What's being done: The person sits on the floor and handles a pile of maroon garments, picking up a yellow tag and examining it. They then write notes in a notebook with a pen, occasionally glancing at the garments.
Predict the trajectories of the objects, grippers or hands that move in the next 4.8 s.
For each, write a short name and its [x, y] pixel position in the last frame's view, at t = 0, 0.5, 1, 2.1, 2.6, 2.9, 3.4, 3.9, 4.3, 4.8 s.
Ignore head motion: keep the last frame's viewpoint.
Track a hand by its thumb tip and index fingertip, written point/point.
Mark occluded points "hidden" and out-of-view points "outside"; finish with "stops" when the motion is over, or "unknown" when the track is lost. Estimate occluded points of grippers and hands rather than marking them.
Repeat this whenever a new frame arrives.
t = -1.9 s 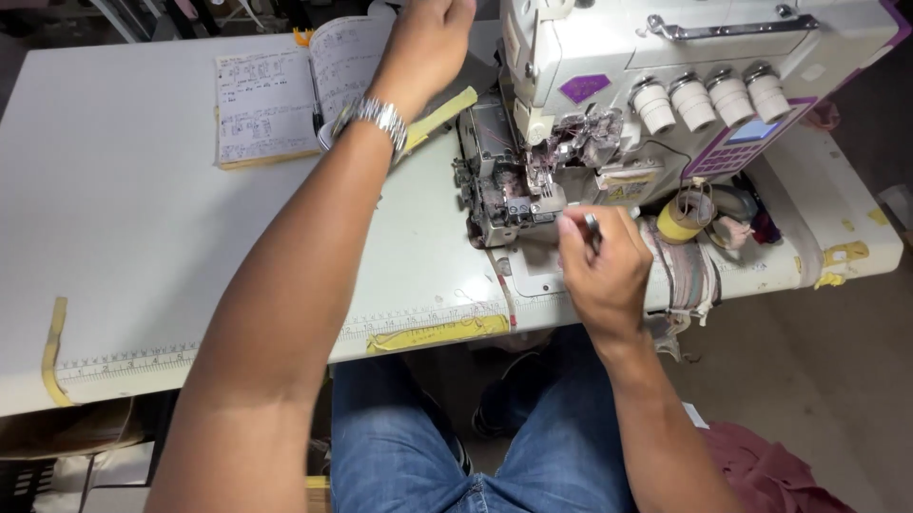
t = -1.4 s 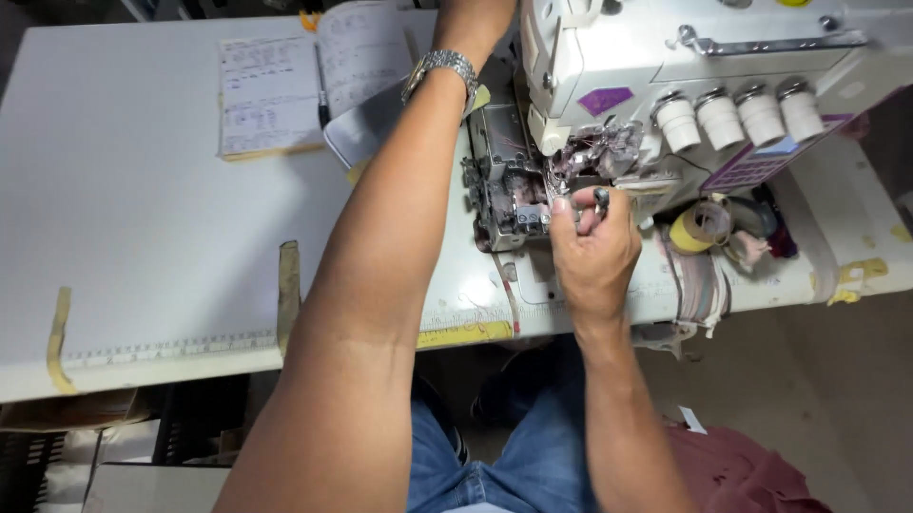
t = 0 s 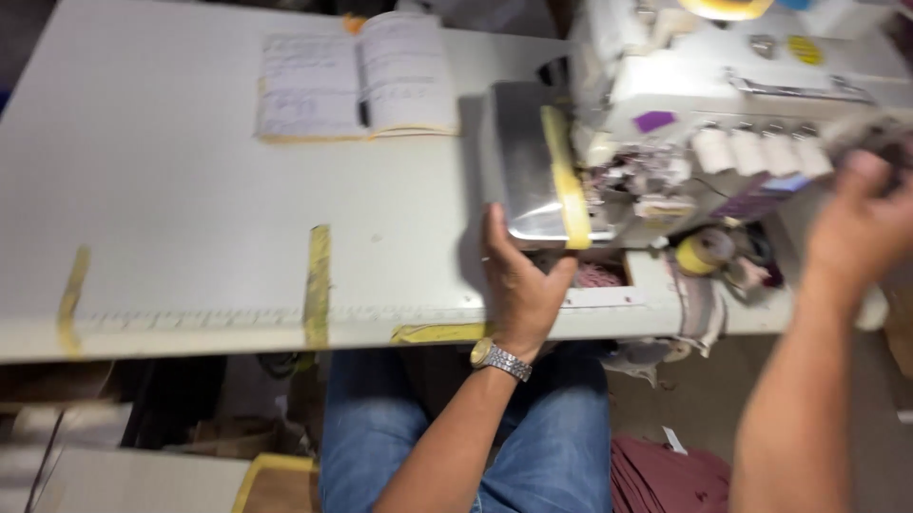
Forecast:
open handwritten notebook: [358, 80] [366, 102] [372, 93] [346, 205] [415, 257] hidden hidden hidden hidden hidden
clear ballpoint pen with black cap: [362, 88] [362, 88] [362, 88] [355, 225] hidden hidden hidden hidden hidden hidden
left hand: [570, 259]/[494, 209] [362, 112]/[376, 95] [377, 86]/[378, 68] [364, 179]/[345, 152] unknown
right hand: [876, 168]/[860, 200] outside/[528, 492] [639, 473]/[619, 450] [407, 416]/[396, 401] outside outside outside outside outside outside

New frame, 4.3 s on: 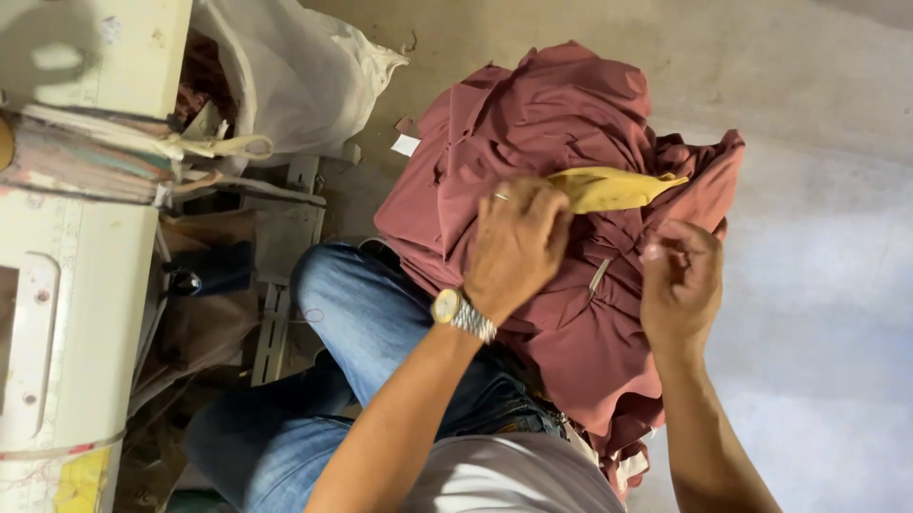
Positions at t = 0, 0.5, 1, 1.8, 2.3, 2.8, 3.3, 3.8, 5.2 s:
yellow fabric tag: [613, 188] [707, 154] [593, 213] [594, 255] [591, 243] [610, 250] [605, 250] [600, 258] [588, 205]
left hand: [576, 220]/[566, 217] [597, 196]/[605, 152] [625, 258]/[620, 274] [625, 190]/[612, 195] [604, 173]/[600, 180] [605, 214]/[602, 185] [591, 222]/[584, 188] [569, 252]/[575, 194] [621, 134]/[609, 156]
right hand: [651, 240]/[671, 221] [738, 131]/[739, 176] [588, 186]/[578, 200] [611, 244]/[625, 260] [613, 266]/[621, 276] [637, 271]/[646, 260] [643, 258]/[644, 284] [633, 256]/[630, 244] [621, 228]/[620, 198]

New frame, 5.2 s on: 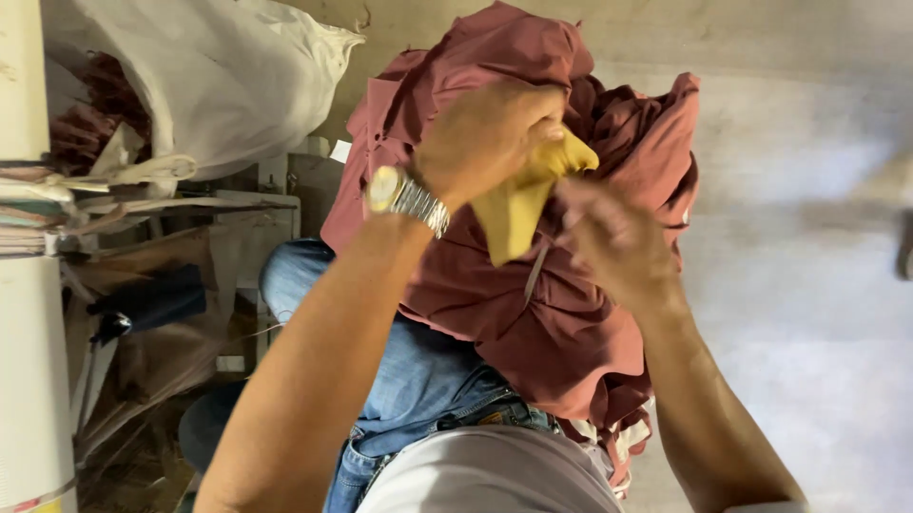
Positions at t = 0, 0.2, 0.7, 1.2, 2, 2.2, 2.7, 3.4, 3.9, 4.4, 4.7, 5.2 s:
yellow fabric tag: [528, 192] [558, 200] [614, 120] [618, 134] [608, 140] [607, 138] [603, 138] [550, 196] [550, 196] [550, 196] [550, 196] hidden
left hand: [550, 110]/[540, 137] [629, 50]/[713, 60] [574, 145]/[563, 144] [559, 143]/[554, 136] [533, 133]/[540, 105] [529, 133]/[536, 99] [518, 157]/[520, 93] [381, 317]/[371, 278] [350, 407]/[349, 383] [303, 476]/[309, 453] outside outside
right hand: [565, 215]/[564, 180] [598, 158]/[626, 172] [686, 127]/[675, 130] [668, 137]/[662, 127] [658, 151]/[649, 126] [662, 151]/[653, 119] [660, 154]/[652, 110] [506, 110]/[492, 70] [414, 410]/[395, 370] [478, 296]/[478, 260] [285, 474]/[269, 450] outside

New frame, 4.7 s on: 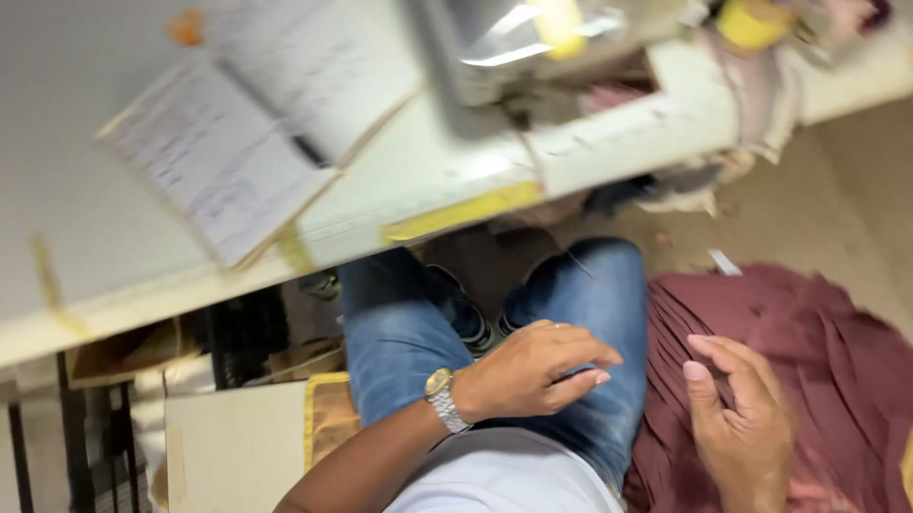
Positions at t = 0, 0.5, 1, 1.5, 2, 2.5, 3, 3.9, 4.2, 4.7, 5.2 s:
open handwritten notebook: [264, 111] [264, 111] [264, 111] [267, 106] [278, 146] [247, 146] [229, 147] [175, 147] stops
clear ballpoint pen with black cap: [278, 118] [278, 118] [247, 86] [466, 126] [446, 207] [481, 247] [454, 151] [461, 120] [461, 129] [451, 144] [462, 130]
left hand: [602, 379]/[614, 364] [119, 129]/[123, 96] outside [239, 111]/[222, 58] [264, 150]/[246, 60] [259, 177]/[248, 71] [268, 181]/[249, 68] [273, 185]/[250, 77] [270, 182]/[250, 79] stops
right hand: [698, 365]/[698, 342] [338, 257]/[324, 239] [206, 101]/[201, 84] [321, 125]/[282, 57] [276, 190]/[282, 179] [308, 209]/[312, 185] [276, 155]/[291, 162] [283, 120]/[310, 120] [282, 130]/[306, 132] [273, 161]/[295, 170] [284, 140]/[310, 148]

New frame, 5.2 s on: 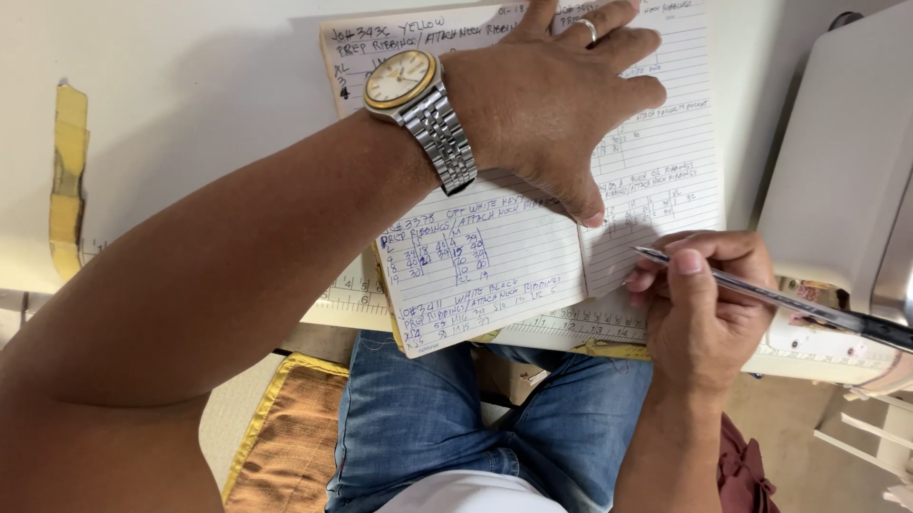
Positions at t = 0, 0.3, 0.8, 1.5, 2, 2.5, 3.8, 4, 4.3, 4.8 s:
clear ballpoint pen with black cap: [773, 296] [769, 297] [742, 294] [730, 293] [729, 291] [732, 291] [728, 294] [727, 294] [734, 297] [726, 296]
right hand: [692, 247]/[686, 258] [677, 247]/[673, 259] [648, 248]/[650, 263] [643, 246]/[647, 264] [643, 241]/[642, 257] [648, 242]/[647, 257] [634, 249]/[641, 264] [635, 248]/[641, 264] [648, 250]/[648, 264] [643, 248]/[651, 264]

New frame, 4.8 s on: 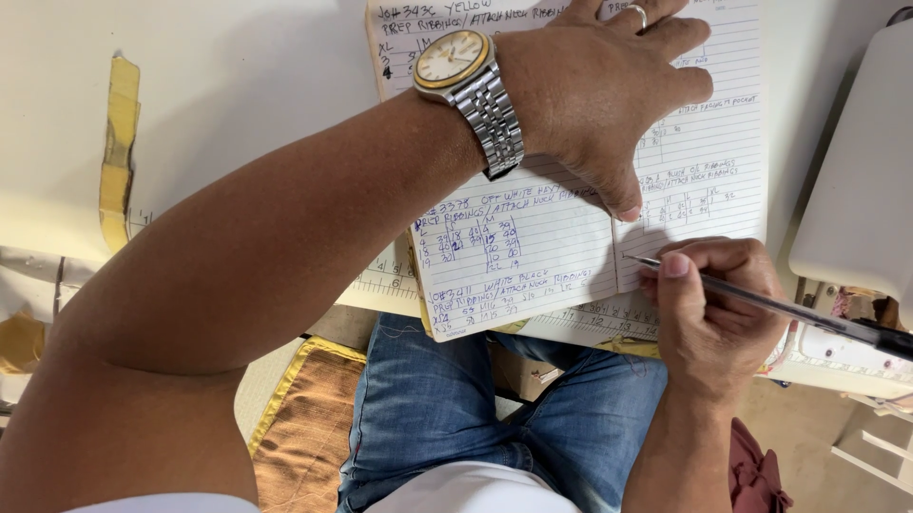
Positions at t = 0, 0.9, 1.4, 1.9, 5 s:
clear ballpoint pen with black cap: [766, 302] [767, 306] [810, 310] [789, 310] outside
left hand: [619, 231]/[687, 102] [617, 229]/[683, 105] [620, 230]/[683, 104] [619, 227]/[687, 105] [690, 226]/[746, 123]
right hand: [680, 249]/[686, 266] [677, 252]/[682, 273] [726, 264]/[727, 281] [706, 255]/[702, 272] outside

